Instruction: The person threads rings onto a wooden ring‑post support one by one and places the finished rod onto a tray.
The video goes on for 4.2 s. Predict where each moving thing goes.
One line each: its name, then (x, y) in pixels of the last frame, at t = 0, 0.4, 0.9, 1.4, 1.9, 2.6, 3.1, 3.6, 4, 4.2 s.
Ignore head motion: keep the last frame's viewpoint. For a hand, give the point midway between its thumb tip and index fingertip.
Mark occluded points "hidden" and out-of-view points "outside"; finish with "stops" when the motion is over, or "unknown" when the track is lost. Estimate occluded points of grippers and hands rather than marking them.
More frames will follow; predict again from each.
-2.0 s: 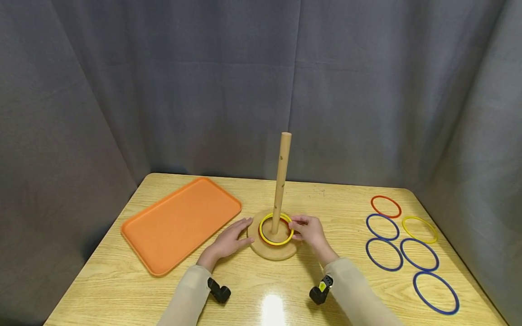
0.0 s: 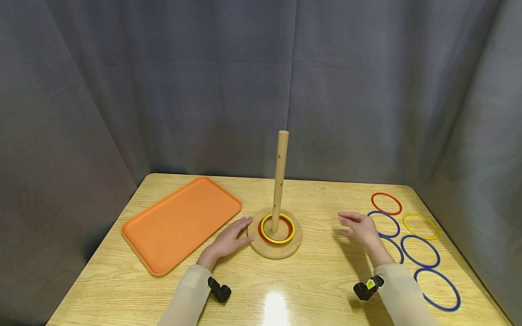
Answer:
blue ring: (385, 253) (385, 253) (385, 253) (387, 252) (385, 255) (376, 255) (375, 251) (362, 237) (352, 220) hidden
right hand: (335, 212) (354, 216) (372, 225) (380, 230) (380, 235) (379, 241) (378, 238) (370, 228) (359, 212) unknown

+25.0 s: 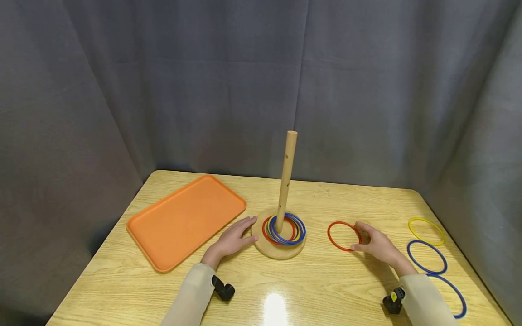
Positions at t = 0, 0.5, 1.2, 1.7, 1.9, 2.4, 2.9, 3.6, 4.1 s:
red ring: (344, 235) (345, 235) (343, 235) (341, 235) (340, 236) (339, 237) (342, 238) (343, 239) (335, 215)
right hand: (348, 230) (346, 233) (343, 232) (340, 232) (339, 232) (338, 232) (342, 225) (347, 224) (344, 203)

